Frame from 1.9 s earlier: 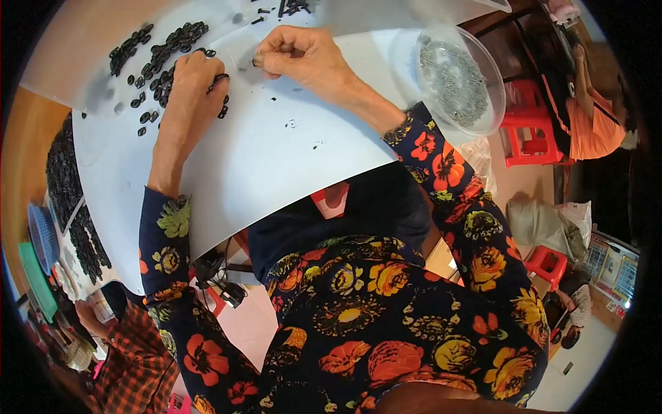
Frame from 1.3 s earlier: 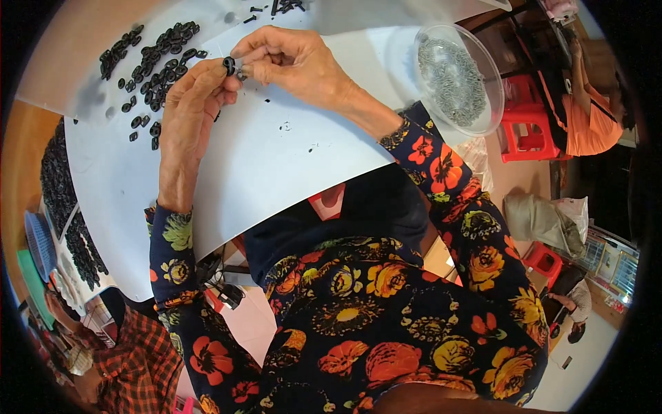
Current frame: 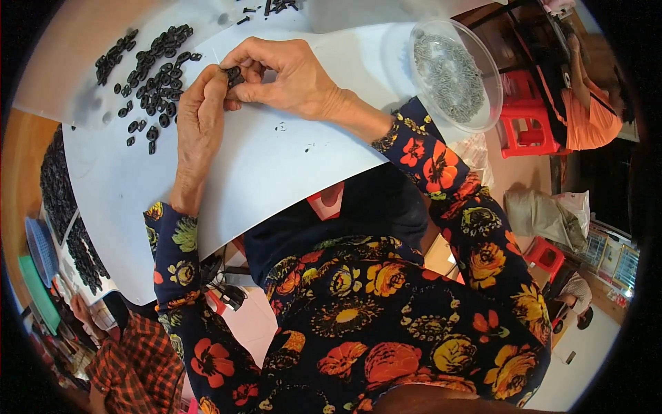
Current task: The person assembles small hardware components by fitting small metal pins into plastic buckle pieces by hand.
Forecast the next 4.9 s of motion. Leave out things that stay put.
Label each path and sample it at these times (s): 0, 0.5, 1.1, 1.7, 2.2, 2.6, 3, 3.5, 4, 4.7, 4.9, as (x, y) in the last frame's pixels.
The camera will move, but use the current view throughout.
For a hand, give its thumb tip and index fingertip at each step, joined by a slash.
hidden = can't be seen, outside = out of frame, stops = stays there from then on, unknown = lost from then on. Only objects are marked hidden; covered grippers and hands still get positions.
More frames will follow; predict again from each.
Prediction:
black oval plastic buckle shell: (234, 75) (239, 80) (244, 79) (258, 32) hidden hidden hidden hidden hidden hidden hidden
left hand: (219, 75)/(233, 86) (228, 74)/(243, 87) (230, 75)/(245, 90) (218, 73)/(237, 98) (257, 103)/(261, 129) (265, 108)/(270, 131) (271, 109)/(270, 128) (203, 83)/(214, 69) (207, 84)/(211, 77) (232, 78)/(239, 78) (232, 78)/(239, 79)
right hand: (238, 93)/(228, 66) (243, 93)/(246, 75) (246, 88)/(249, 74) (258, 43)/(266, 28) (248, 43)/(250, 32) (255, 56)/(252, 53) (244, 54)/(242, 50) (259, 72)/(250, 65) (258, 73)/(245, 64) (257, 66)/(239, 58) (257, 66)/(239, 56)

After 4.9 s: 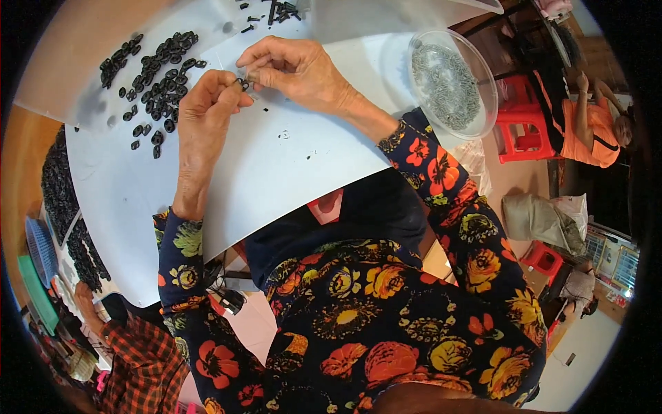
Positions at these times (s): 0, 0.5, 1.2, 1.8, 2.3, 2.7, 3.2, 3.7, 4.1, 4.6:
right hand: (260, 74)/(243, 64) (256, 78)/(243, 73) (249, 78)/(249, 80) (256, 79)/(243, 69) (256, 75)/(250, 76) (257, 74)/(244, 69) (257, 81)/(247, 71) (256, 81)/(249, 76) (257, 83)/(248, 73) (256, 81)/(248, 78)

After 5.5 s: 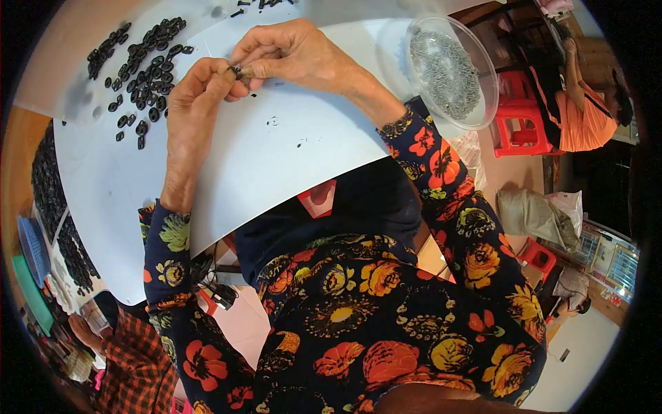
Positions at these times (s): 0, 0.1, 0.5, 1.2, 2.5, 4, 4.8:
right hand: (247, 69)/(234, 63) (246, 63)/(236, 57) (249, 49)/(243, 48) (249, 64)/(239, 61) (250, 62)/(239, 64) (247, 61)/(236, 52) (245, 61)/(237, 52)

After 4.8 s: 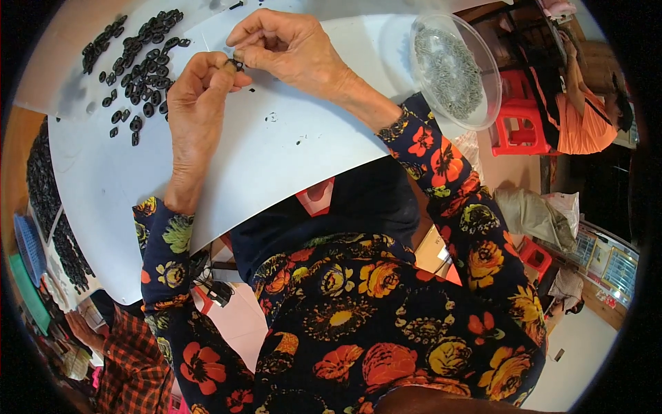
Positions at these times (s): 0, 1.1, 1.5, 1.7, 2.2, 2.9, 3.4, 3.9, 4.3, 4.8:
small black plastic buckle insert: (236, 65) (235, 63) (235, 64) (238, 64) (238, 65) (238, 65) (240, 62) (235, 62) (249, 39) (243, 50)
left hand: (228, 65)/(236, 65) (227, 63)/(234, 60) (226, 65)/(232, 63) (230, 66)/(237, 64) (230, 70)/(235, 67) (231, 68)/(235, 67) (231, 66)/(237, 62) (230, 64)/(236, 62) (165, 51)/(175, 48) (185, 99)/(189, 80)
right hand: (243, 54)/(235, 45) (236, 52)/(241, 55) (244, 47)/(239, 48) (243, 55)/(240, 58) (242, 52)/(243, 54) (242, 49)/(242, 55) (241, 48)/(243, 57) (236, 52)/(239, 57) (257, 34)/(253, 40) (252, 44)/(246, 44)

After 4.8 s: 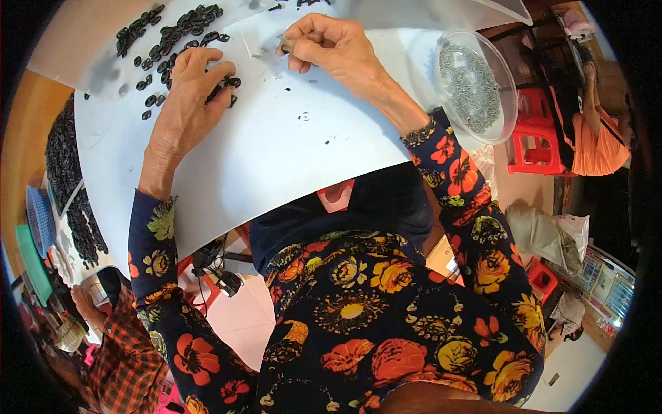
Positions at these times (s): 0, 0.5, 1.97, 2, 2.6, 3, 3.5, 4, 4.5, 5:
small black plastic buckle insert: (283, 50) (285, 50) (282, 46) (280, 47) (282, 41) (274, 49) (272, 57) (273, 58) hidden hidden
black oval plastic buckle shell: hidden (245, 51) (276, 55) (275, 55) (267, 47) (267, 43) (268, 45) (273, 47) (271, 50) (274, 60)
left hand: (223, 89)/(229, 72) (239, 58)/(242, 51) (263, 53)/(277, 46) (264, 53)/(279, 45) (254, 50)/(269, 51) (251, 49)/(268, 52) (256, 50)/(268, 52) (264, 50)/(275, 66) (260, 48)/(267, 67) (263, 51)/(266, 71)
right hand: (292, 45)/(286, 45) (293, 43)/(283, 38) (290, 34)/(279, 32) (289, 35)/(278, 33) (289, 37)/(276, 31) (284, 52)/(279, 38) (282, 59)/(278, 39) (282, 60)/(277, 39) (279, 66)/(270, 43) (274, 77)/(273, 52)

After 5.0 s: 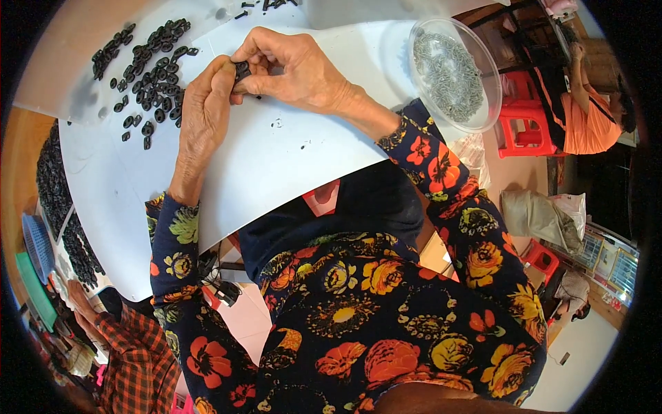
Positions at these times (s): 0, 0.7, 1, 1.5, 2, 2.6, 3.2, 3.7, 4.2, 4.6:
black oval plastic buckle shell: (241, 70) (246, 72) (245, 73) (246, 67) (236, 63) (236, 64) (238, 63) (240, 55) (243, 60) (237, 60)
left hand: (229, 63)/(235, 82) (233, 66)/(239, 82) (232, 67)/(239, 84) (235, 61)/(242, 82) (224, 57)/(234, 83) (225, 59)/(236, 82) (227, 63)/(240, 81) (233, 60)/(246, 70) (228, 61)/(244, 76) (230, 65)/(242, 67)
right hand: (243, 88)/(239, 62) (242, 91)/(246, 68) (243, 90)/(247, 71) (244, 85)/(247, 65) (249, 64)/(236, 54) (245, 61)/(233, 52) (244, 77)/(234, 58) (250, 60)/(239, 49) (255, 62)/(249, 53) (254, 59)/(242, 48)

